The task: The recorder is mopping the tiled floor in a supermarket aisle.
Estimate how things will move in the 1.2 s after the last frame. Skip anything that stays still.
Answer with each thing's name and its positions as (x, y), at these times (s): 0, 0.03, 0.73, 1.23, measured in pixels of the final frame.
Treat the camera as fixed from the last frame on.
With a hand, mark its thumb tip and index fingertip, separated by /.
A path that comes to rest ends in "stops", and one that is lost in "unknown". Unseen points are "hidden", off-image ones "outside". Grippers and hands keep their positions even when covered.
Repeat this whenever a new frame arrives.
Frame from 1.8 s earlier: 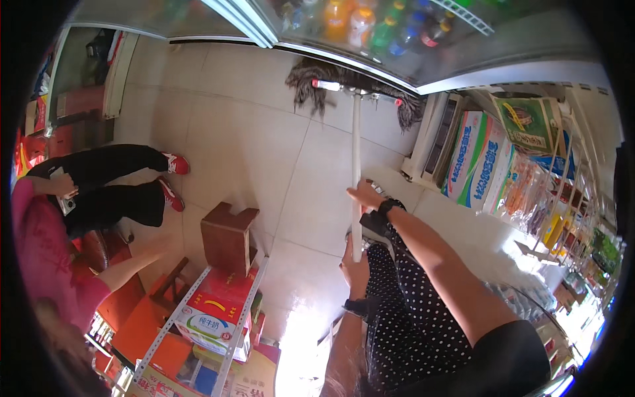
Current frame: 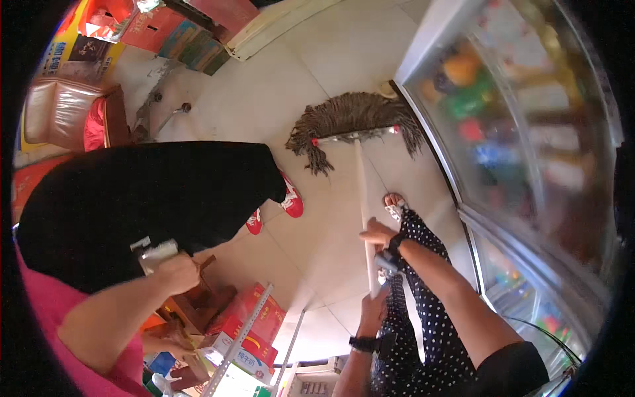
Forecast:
string mop with white handle: (359, 154) (357, 152) (304, 122) (289, 104)
left hand: (393, 283)/(391, 292) (387, 288)/(384, 297) (335, 253)/(315, 238) (309, 223)/(285, 209)
right hand: (364, 232)/(375, 229) (360, 235)/(372, 232) (311, 198)/(325, 198) (298, 178)/(313, 182)

